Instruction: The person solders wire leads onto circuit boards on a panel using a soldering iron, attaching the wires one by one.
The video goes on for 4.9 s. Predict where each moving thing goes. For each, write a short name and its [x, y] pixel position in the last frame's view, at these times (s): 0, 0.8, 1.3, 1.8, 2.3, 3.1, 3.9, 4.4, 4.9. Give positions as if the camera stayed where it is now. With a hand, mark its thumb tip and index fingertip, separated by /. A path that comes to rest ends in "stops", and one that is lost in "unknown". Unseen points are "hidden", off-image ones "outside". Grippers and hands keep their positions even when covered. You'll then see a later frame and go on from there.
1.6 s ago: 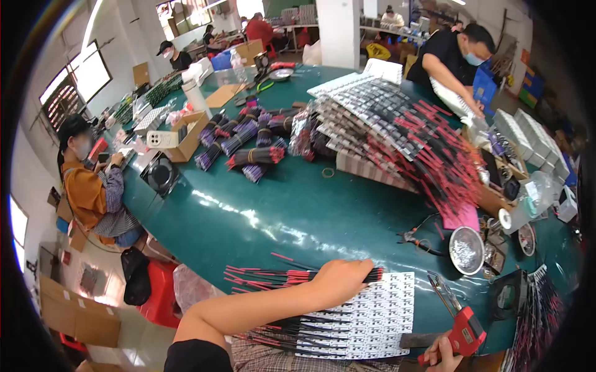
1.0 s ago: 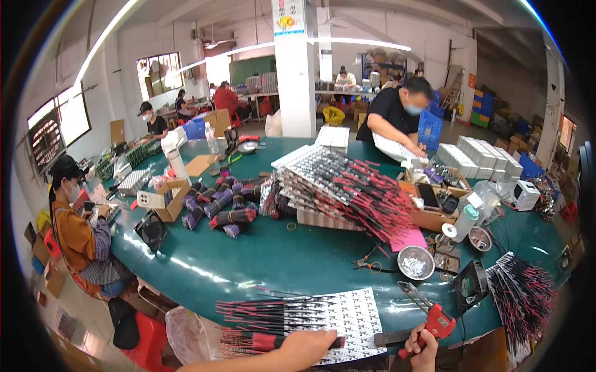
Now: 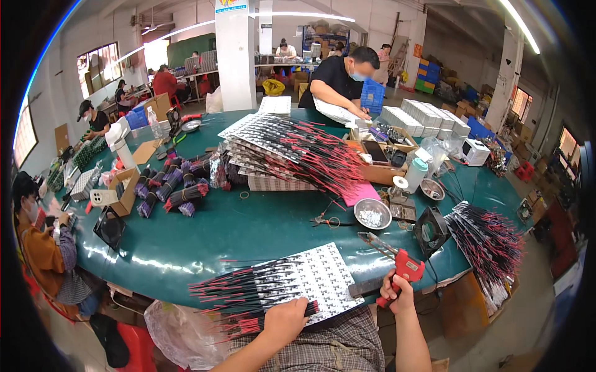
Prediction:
red soldering gun: [404, 263] [407, 261] [394, 258] [381, 279] [379, 281] [388, 273] [376, 287] [371, 292] [365, 292]
bundle of black wires with red tips: [263, 320] [277, 320] [281, 318] [278, 319] [265, 323] [265, 276] [272, 275] [275, 279] [276, 280]
left hand: [308, 318]/[302, 308] [328, 324]/[323, 298] [322, 313]/[329, 291] [320, 320]/[326, 296] [299, 329]/[315, 298] [297, 270]/[287, 267] [298, 269]/[291, 265] [301, 275]/[294, 268] [299, 274]/[293, 269]
right hand: [395, 278]/[392, 275] [400, 276]/[396, 272] [392, 275]/[396, 257] [383, 285]/[381, 270] [377, 292]/[381, 274] [368, 307]/[372, 288] [362, 311]/[364, 299] [360, 317]/[360, 304] [355, 315]/[356, 307]

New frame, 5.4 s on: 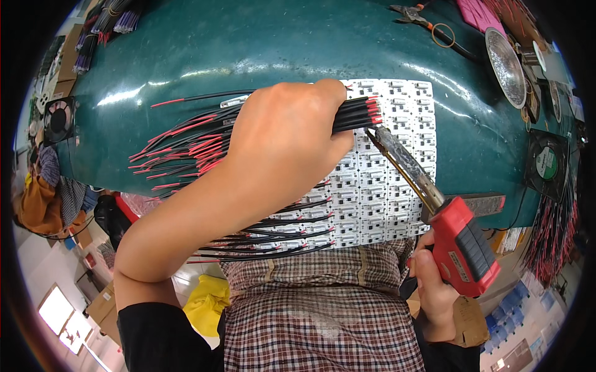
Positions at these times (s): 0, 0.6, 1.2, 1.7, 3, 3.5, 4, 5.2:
red soldering gun: [451, 219] [446, 218] [464, 221] [466, 233] [445, 233] [439, 230] [458, 232] [438, 240]
bundle of black wires with red tips: [279, 132] [278, 122] [276, 113] [272, 127] [285, 148] [284, 144] [281, 139] [284, 168]
left hand: [342, 126]/[323, 114] [343, 119]/[323, 112] [339, 105]/[321, 97] [342, 116]/[323, 107] [339, 143]/[326, 128] [344, 142]/[330, 128] [348, 133]/[334, 114] [340, 162]/[330, 150]
right hand: [416, 253]/[426, 237] [414, 253]/[420, 238] [423, 253]/[434, 230] [427, 262]/[436, 240] [410, 263]/[415, 253] [409, 262]/[414, 257] [419, 263]/[426, 248] [406, 270]/[411, 262]

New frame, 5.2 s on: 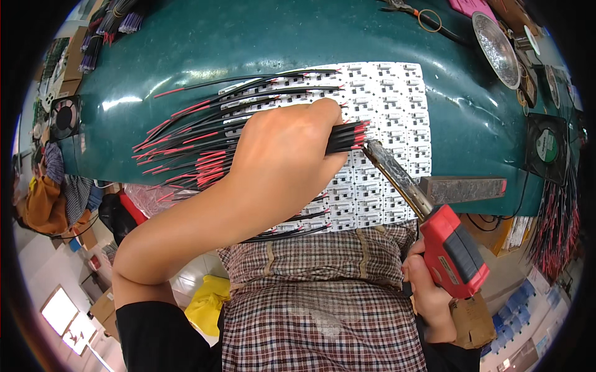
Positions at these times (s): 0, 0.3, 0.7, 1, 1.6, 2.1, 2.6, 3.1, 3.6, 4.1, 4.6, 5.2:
red soldering gun: [441, 226] [437, 222] [442, 228] [437, 226] [454, 227] [460, 237] [435, 235] [438, 235] [432, 235] [446, 236] [458, 236] [450, 246]
bundle of black wires with red tips: [279, 152] [280, 151] [282, 148] [283, 145] [281, 145] [271, 137] [281, 165] [283, 164] [283, 159] [282, 160] [277, 143] [281, 171]
left hand: [335, 145]/[324, 133] [333, 144]/[323, 132] [337, 143]/[321, 133] [342, 140]/[326, 127] [348, 135]/[330, 113] [331, 111]/[317, 100] [342, 157]/[327, 148] [333, 158]/[327, 143] [342, 155]/[327, 140] [336, 155]/[326, 134] [342, 122]/[324, 108] [348, 162]/[335, 150]
right hand: [409, 258]/[414, 250] [408, 254]/[411, 253] [410, 258]/[412, 254] [409, 256]/[411, 252] [417, 258]/[422, 238] [420, 264]/[427, 245] [406, 265]/[407, 257] [406, 265]/[409, 258] [404, 263]/[408, 258] [412, 263]/[417, 247] [421, 262]/[426, 242] [415, 272]/[421, 252]

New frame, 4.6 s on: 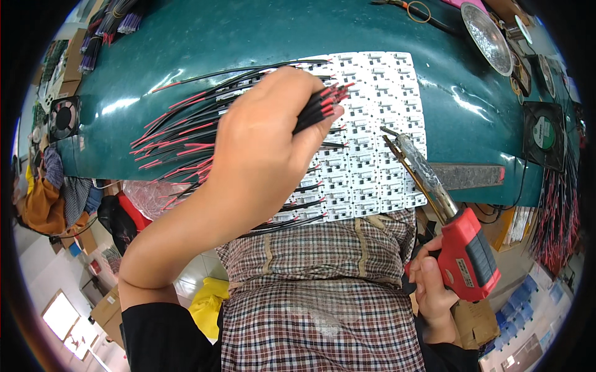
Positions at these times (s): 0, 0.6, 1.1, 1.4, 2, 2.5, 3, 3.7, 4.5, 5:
red soldering gun: [460, 230] [452, 241] [451, 242] [441, 246] [430, 241] [434, 247] [437, 248] [450, 247] [442, 257] [429, 253]
bundle of black wires with red tips: [270, 135] [276, 164] [275, 166] [275, 171] [277, 171] [277, 167] [278, 169] [275, 151] [283, 182] [283, 181]
left hand: [336, 112]/[317, 99] [344, 154]/[330, 141] [334, 159]/[324, 146] [328, 169]/[326, 156] [332, 165]/[325, 155] [336, 163]/[323, 152] [335, 165]/[324, 156] [330, 129]/[322, 118] [339, 172]/[335, 162] [338, 176]/[329, 167]
right hand: [422, 258]/[427, 237] [417, 268]/[423, 248] [415, 271]/[421, 248] [407, 275]/[413, 254] [396, 275]/[401, 260] [397, 278]/[405, 262] [398, 279]/[404, 262] [413, 271]/[418, 254] [403, 286]/[408, 264] [395, 283]/[402, 267]

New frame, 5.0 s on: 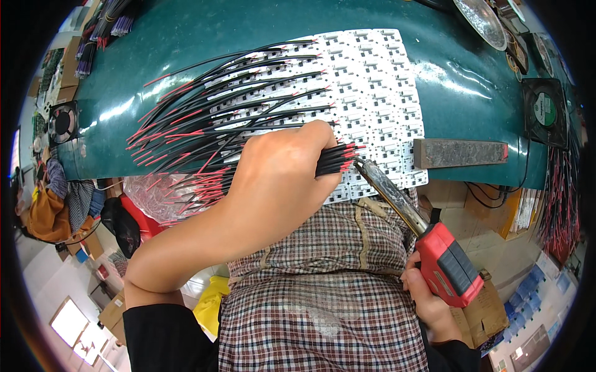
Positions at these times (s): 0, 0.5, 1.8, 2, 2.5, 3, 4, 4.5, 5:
red soldering gun: [435, 243] [431, 238] [450, 242] [452, 244] [446, 254] [431, 247] [430, 249] [449, 250] [455, 254]
bundle of black wires with red tips: [276, 171] [275, 171] [276, 164] [277, 160] [279, 189] [279, 186] [279, 177] [279, 174] [271, 181]
left hand: [334, 163]/[323, 154] [330, 164]/[323, 153] [342, 159]/[329, 141] [337, 153]/[324, 140] [335, 180]/[331, 173] [336, 177]/[327, 171] [337, 170]/[322, 163] [345, 167]/[332, 157] [330, 150]/[331, 134]
right hand: [400, 276]/[407, 258] [398, 272]/[403, 257] [411, 273]/[414, 258] [416, 268]/[423, 266] [408, 282]/[412, 271] [399, 280]/[404, 264] [400, 280]/[406, 266] [412, 277]/[415, 268] [416, 278]/[428, 268]

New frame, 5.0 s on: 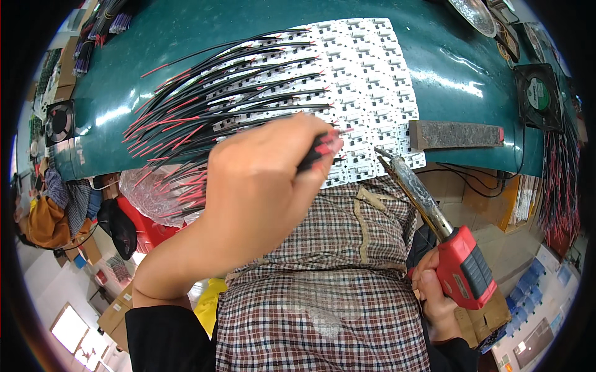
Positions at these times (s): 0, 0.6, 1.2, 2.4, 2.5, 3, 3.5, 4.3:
red soldering gun: [456, 246] [436, 247] [437, 245] [466, 236] [468, 233] [494, 209] [493, 186] [473, 152]
bundle of black wires with red tips: [265, 172] [274, 192] [275, 190] [275, 179] [275, 179] [72, 114] [155, 26] [265, 75]
left hand: [325, 139]/[325, 123] [336, 179]/[325, 175] [333, 176]/[322, 173] [332, 177]/[323, 162] [331, 174]/[321, 165] unknown
right hand: [418, 272]/[430, 262] [403, 279]/[409, 262] [404, 278]/[410, 261] [430, 263]/[435, 256] [433, 262]/[437, 254] [457, 236]/[459, 226] [460, 219]/[460, 211] [441, 194]/[446, 175]

